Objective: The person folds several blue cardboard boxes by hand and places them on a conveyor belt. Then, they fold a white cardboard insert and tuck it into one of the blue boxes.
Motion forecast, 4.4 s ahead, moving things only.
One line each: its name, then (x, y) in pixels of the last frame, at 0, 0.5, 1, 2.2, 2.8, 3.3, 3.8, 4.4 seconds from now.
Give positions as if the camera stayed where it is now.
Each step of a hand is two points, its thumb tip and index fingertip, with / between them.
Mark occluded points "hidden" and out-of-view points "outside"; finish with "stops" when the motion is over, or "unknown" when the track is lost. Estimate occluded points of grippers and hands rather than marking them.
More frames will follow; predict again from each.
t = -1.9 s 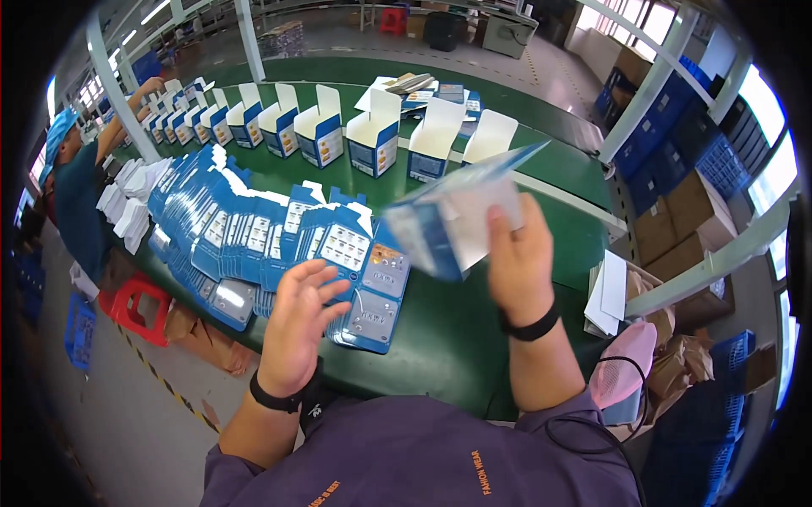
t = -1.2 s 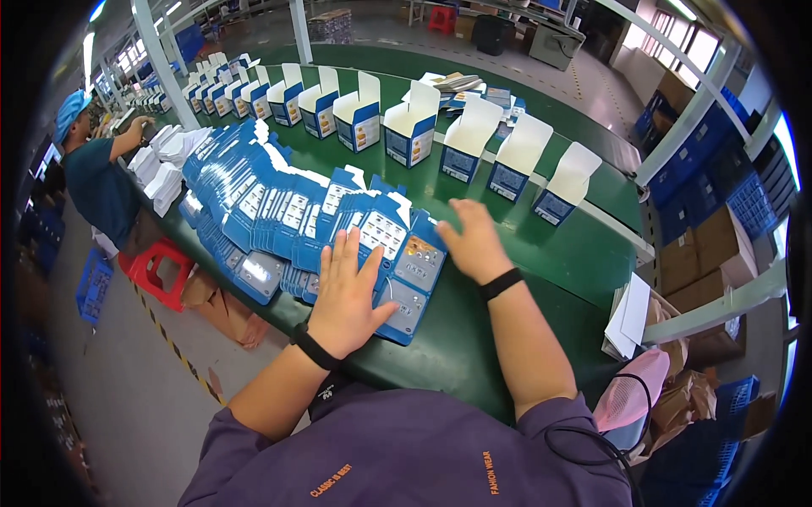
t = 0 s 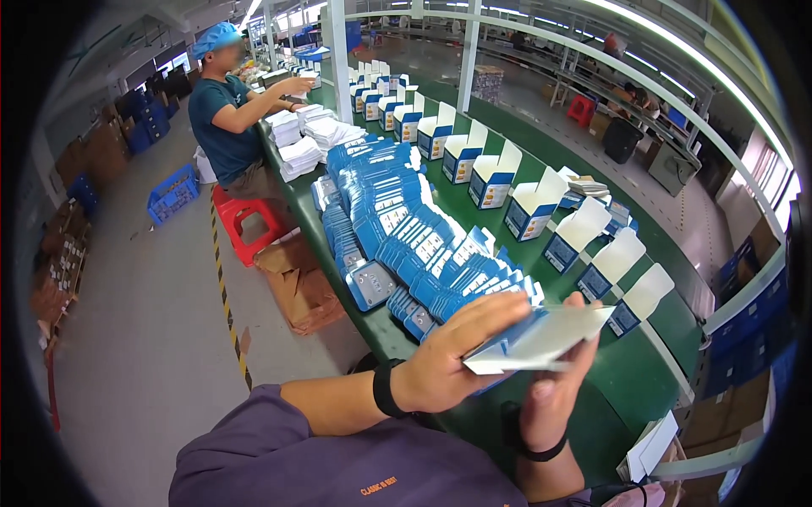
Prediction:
blue cardboard box: (539, 340) (535, 358) (535, 360) (599, 367) (601, 374) stops
left hand: (510, 381)/(518, 297) (502, 364)/(509, 304) (511, 360)/(520, 357) (327, 249)/(327, 233) (295, 153)/(278, 152) (284, 153)/(275, 156) (291, 152)/(277, 142) (308, 154)/(301, 130)
right hand: (541, 386)/(596, 315) (557, 383)/(585, 317) (525, 367)/(531, 369) (619, 383)/(635, 374) (532, 457)/(542, 453) (532, 459)/(543, 457) (532, 459)/(543, 458) (533, 466)/(545, 465)

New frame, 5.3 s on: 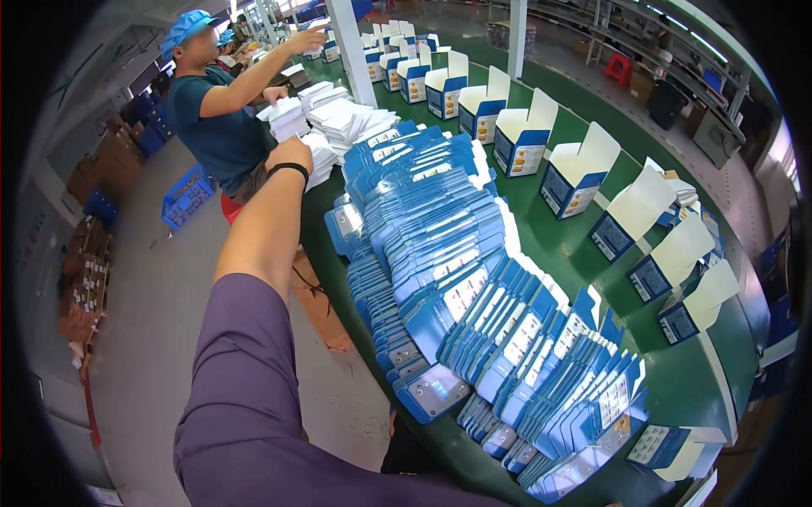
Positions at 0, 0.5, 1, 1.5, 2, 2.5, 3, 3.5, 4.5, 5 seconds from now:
white cardboard insert: (700, 489) (700, 489) (700, 489) (690, 501) outside outside outside outside outside outside
white folded paper leaflet: (308, 147) (293, 81) (424, 260) (563, 459) (583, 487) stops
left hand: (298, 140)/(287, 142) (236, 96)/(247, 95) unknown

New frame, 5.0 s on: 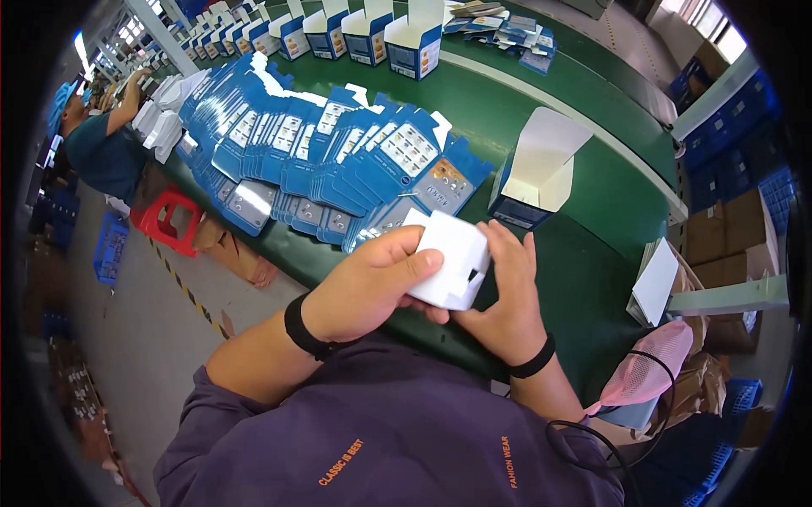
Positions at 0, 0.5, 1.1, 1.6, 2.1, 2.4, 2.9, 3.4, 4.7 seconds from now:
blue cardboard box: (535, 176) (535, 176) (535, 176) (535, 176) (535, 176) (536, 178) (481, 260) (475, 258) (482, 266)
white cardboard insert: (452, 262) (534, 243) (486, 253) (482, 249) (543, 267) (631, 251) (471, 273) (457, 277) (462, 278)
white folded paper leaflet: (416, 222) (425, 252) (454, 251) (467, 281) (534, 265) (620, 247) (449, 267) (446, 273) hidden
left hand: (426, 255)/(449, 242) (412, 295)/(434, 225) (454, 283)/(443, 214) (460, 299)/(464, 248) (477, 262)/(458, 162) (508, 207)/(505, 135) (448, 309)/(458, 228) (449, 312)/(451, 232) (454, 316)/(447, 234)
right hand: (518, 268)/(517, 223) (547, 271)/(522, 214) (489, 280)/(465, 227) (465, 305)/(467, 230) (524, 279)/(545, 211) (608, 266)/(662, 205) (484, 317)/(471, 250) (473, 320)/(455, 260) (466, 327)/(474, 302)

